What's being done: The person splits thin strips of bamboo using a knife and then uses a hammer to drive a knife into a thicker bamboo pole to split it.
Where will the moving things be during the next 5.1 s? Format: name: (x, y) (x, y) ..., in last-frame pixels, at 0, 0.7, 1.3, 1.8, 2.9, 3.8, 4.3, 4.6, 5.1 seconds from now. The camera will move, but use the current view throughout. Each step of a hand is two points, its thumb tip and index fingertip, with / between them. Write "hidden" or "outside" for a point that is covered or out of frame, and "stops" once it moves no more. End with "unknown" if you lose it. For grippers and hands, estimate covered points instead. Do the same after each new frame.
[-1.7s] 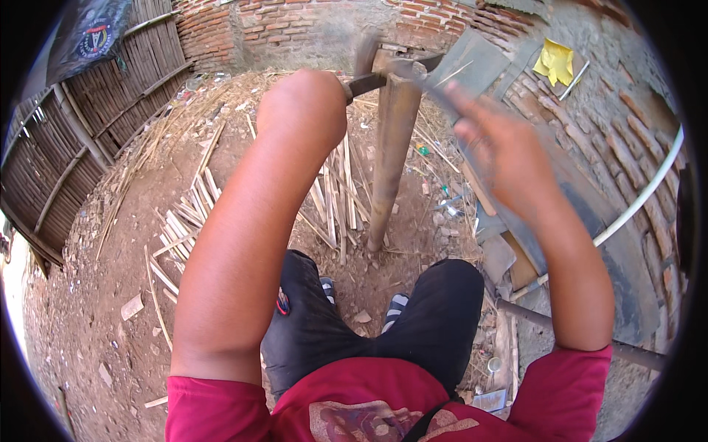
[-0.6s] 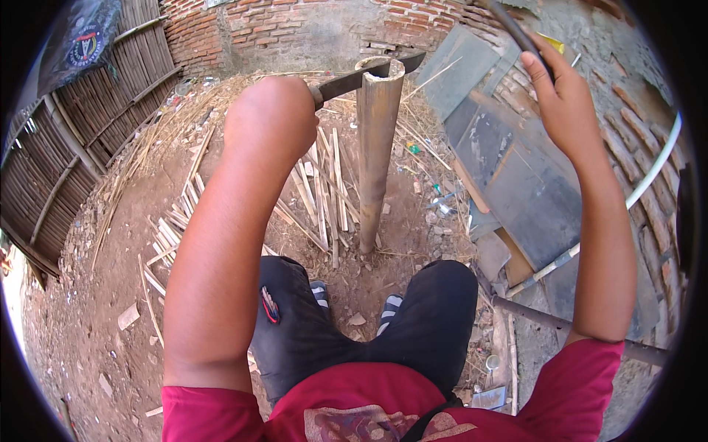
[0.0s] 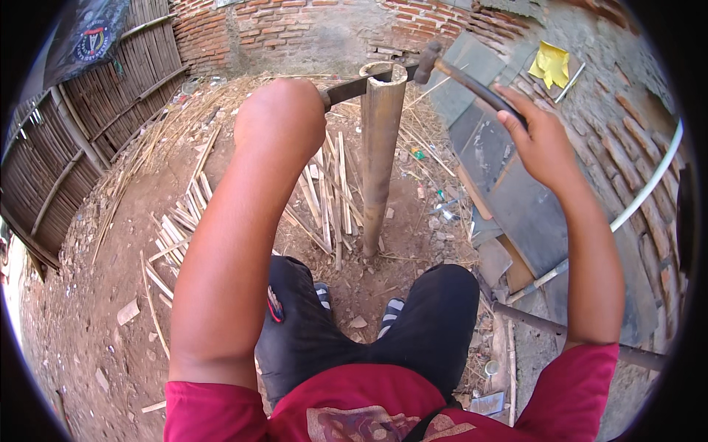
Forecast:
machete knife with wooden handle: (359, 88) (353, 90) (350, 92) (354, 100) (343, 107) (367, 102) (375, 101) stops
hammer with dark handle: (460, 76) (459, 61) (500, 38) (453, 76) (442, 88) (523, 50) (476, 80) (472, 88) (511, 69)
right hand: (504, 107)/(506, 85) (499, 96)/(499, 74) (508, 84)/(509, 61) (491, 111)/(494, 90) (478, 123)/(479, 104) (526, 85)/(530, 66) (518, 105)/(522, 85) (518, 113)/(522, 97) (529, 117)/(529, 114)

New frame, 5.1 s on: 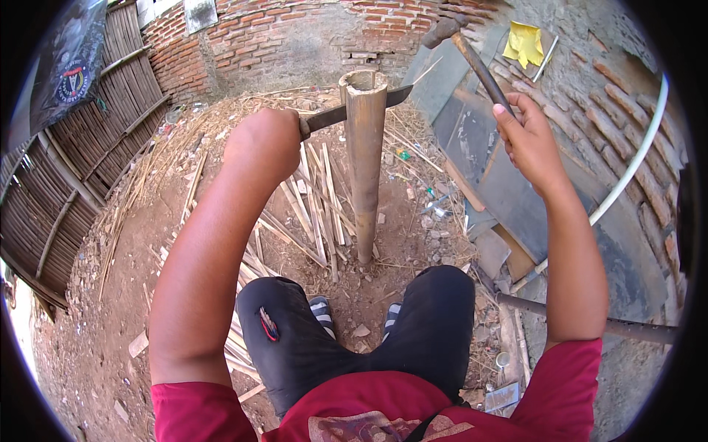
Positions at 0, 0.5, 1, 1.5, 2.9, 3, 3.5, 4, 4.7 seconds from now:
machete knife with wooden handle: (336, 115) (350, 113) (341, 116) (349, 120) (327, 115) (324, 110) (324, 81) (327, 101) (326, 116)
hammer with dark handle: (470, 55) (489, 58) (441, 100) (453, 88) (463, 82) (455, 89) (431, 40) (430, 93) (425, 104)
thick bamboo pole: (365, 165) (365, 165) (365, 165) (365, 165) (365, 165) (365, 165) (365, 165) (351, 109) (350, 132)
left hand: (292, 142)/(284, 137) (306, 141)/(291, 134) (301, 137)/(286, 132) (300, 139)/(288, 135) (281, 135)/(272, 131) (282, 128)/(271, 124) (292, 91)/(284, 81) (298, 106)/(285, 107) (289, 119)/(281, 122)
right hand: (495, 102)/(497, 99) (505, 112)/(506, 107) (484, 116)/(488, 117) (478, 124)/(482, 134) (477, 128)/(472, 141) (470, 130)/(464, 143) (442, 60)/(436, 71) (445, 100)/(444, 113) (441, 108)/(444, 122)

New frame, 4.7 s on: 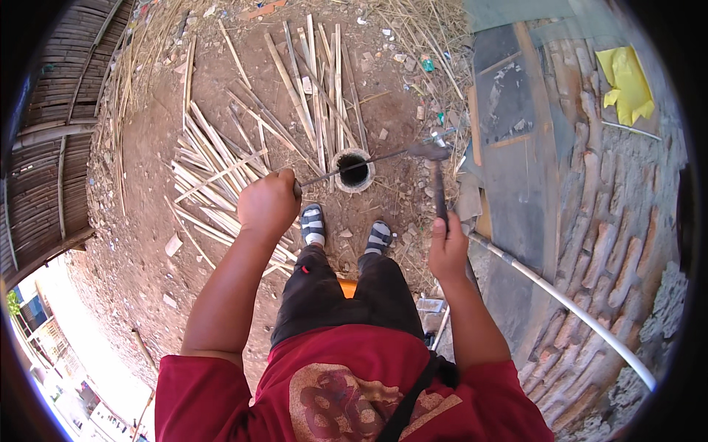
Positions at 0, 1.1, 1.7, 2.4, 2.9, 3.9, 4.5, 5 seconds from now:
machete knife with wooden handle: (330, 175) (333, 184) (333, 180) (327, 179) (324, 180) (322, 193) (323, 183) (327, 184)
hammer with dark handle: (437, 180) (468, 185) (425, 184) (435, 181) (463, 185) (437, 202) (406, 190) (436, 183)
thick bamboo pole: (354, 171) (357, 179) (357, 174) (351, 170) (349, 170) (344, 188) (347, 180) (352, 180)
left hand: (292, 188)/(284, 187) (299, 198)/(290, 198) (299, 193)/(291, 193) (296, 193)/(287, 192) (292, 193)/(284, 193) (300, 218)/(282, 211) (295, 199)/(283, 200) (288, 208)/(285, 199)
right hand: (437, 219)/(439, 214) (448, 227)/(447, 222) (428, 222)/(431, 215) (434, 217)/(436, 216) (439, 223)/(436, 221) (432, 238)/(436, 237) (412, 221)/(419, 221) (414, 212)/(418, 217)

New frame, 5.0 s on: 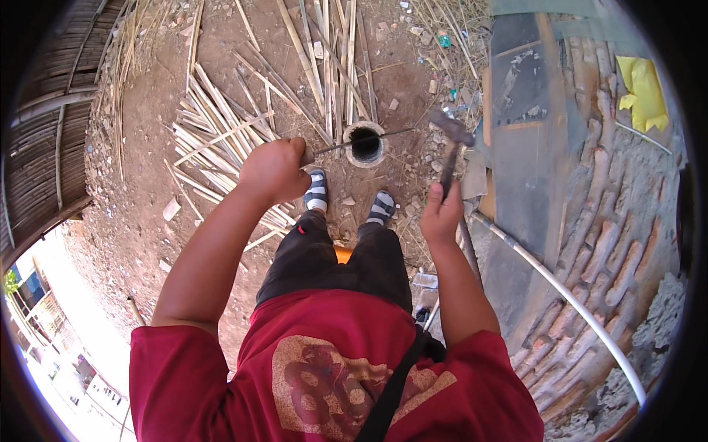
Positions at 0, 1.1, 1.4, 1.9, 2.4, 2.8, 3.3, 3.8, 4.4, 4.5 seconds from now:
machete knife with wooden handle: (340, 146) (381, 94) (425, 70) (439, 75) (454, 68) (442, 52) (457, 61) (455, 61) (441, 50) (438, 49)
hammer with dark handle: (450, 155) (496, 190) (510, 169) (549, 138) (537, 130) (507, 114) (538, 122) (465, 84) (467, 79) (468, 76)
thick bamboo pole: (364, 145) (413, 103) (441, 88) (461, 89) (472, 83) (463, 70) (474, 78) (477, 81) (465, 68) (459, 67)
left hand: (297, 168)/(294, 159) (335, 110)/(318, 93) (382, 71)/(371, 60) (397, 77)/(383, 57) (414, 59)/(405, 55) (405, 47)/(396, 41) (415, 54)/(412, 47) (423, 64)/(411, 55) (393, 47)/(392, 46) (393, 47)/(392, 46)
right hand: (426, 182)/(430, 187) (484, 221)/(475, 225) (499, 203)/(490, 203) (534, 173)/(520, 169) (525, 164)/(516, 163) (495, 137)/(492, 143) (513, 148)/(503, 148) (458, 119)/(458, 122) stops

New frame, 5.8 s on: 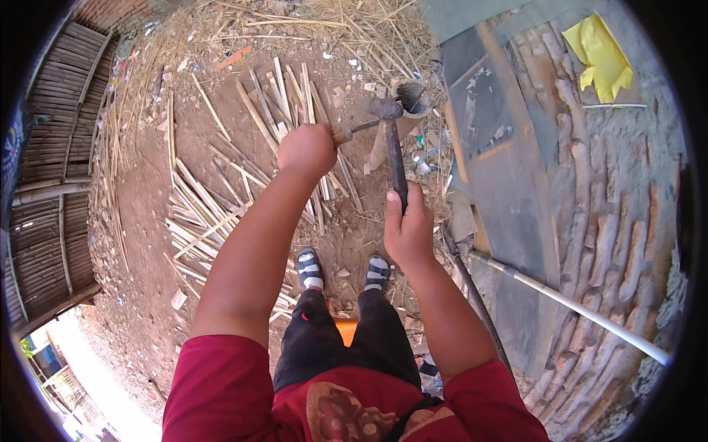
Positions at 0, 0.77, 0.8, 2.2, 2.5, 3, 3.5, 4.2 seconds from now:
machete knife with wooden handle: (367, 125) (383, 118) (383, 119) (366, 131) (362, 132) (359, 128) (369, 128) (373, 134)
hammer with dark handle: (393, 141) (485, 113) (505, 104) (499, 126) (473, 139) (482, 140) (437, 156) (465, 140)
thick bamboo pole: (396, 127) (409, 121) (409, 121) (392, 132) (388, 132) (387, 126) (394, 125) (400, 131)
left hand: (333, 146)/(322, 143) (344, 134)/(336, 128) (343, 134)/(335, 129) (325, 142)/(319, 136) (323, 144)/(316, 140) (320, 142)/(313, 139) (327, 142)/(318, 140) (331, 143)/(324, 140)
right hand: (389, 193)/(396, 188) (475, 153)/(473, 157) (482, 149)/(479, 153) (476, 167)/(474, 170) (464, 177)/(464, 179) (461, 181)/(459, 184) (447, 184)/(451, 187) (460, 171)/(458, 173)

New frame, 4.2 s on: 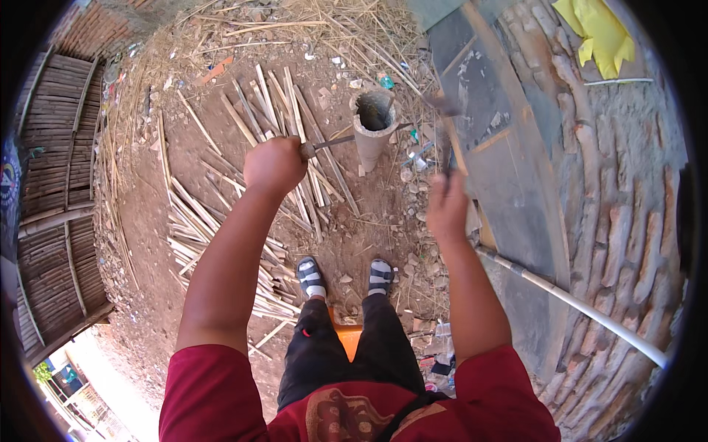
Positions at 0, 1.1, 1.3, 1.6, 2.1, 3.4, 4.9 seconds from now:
machete knife with wooden handle: (342, 140) (356, 140) (359, 138) (355, 144) (355, 140) (352, 149) (349, 149)
hammer with dark handle: (446, 135) (467, 176) (433, 195) (386, 170) (383, 152) (378, 171) (381, 200)
thick bamboo pole: (372, 133) (391, 133) (389, 131) (402, 126) (392, 127) (402, 128) (390, 128)
left hand: (297, 157)/(291, 154) (316, 166)/(307, 158) (324, 166)/(309, 159) (326, 161)/(317, 157) (312, 164)/(312, 162) (321, 170)/(319, 166) (324, 169)/(313, 165)
right hand: (442, 171)/(442, 173) (454, 224)/(452, 220) (432, 249)/(429, 242) (393, 213)/(399, 208) (382, 205)/(390, 198) (384, 213)/(393, 207) (395, 242)/(402, 235)

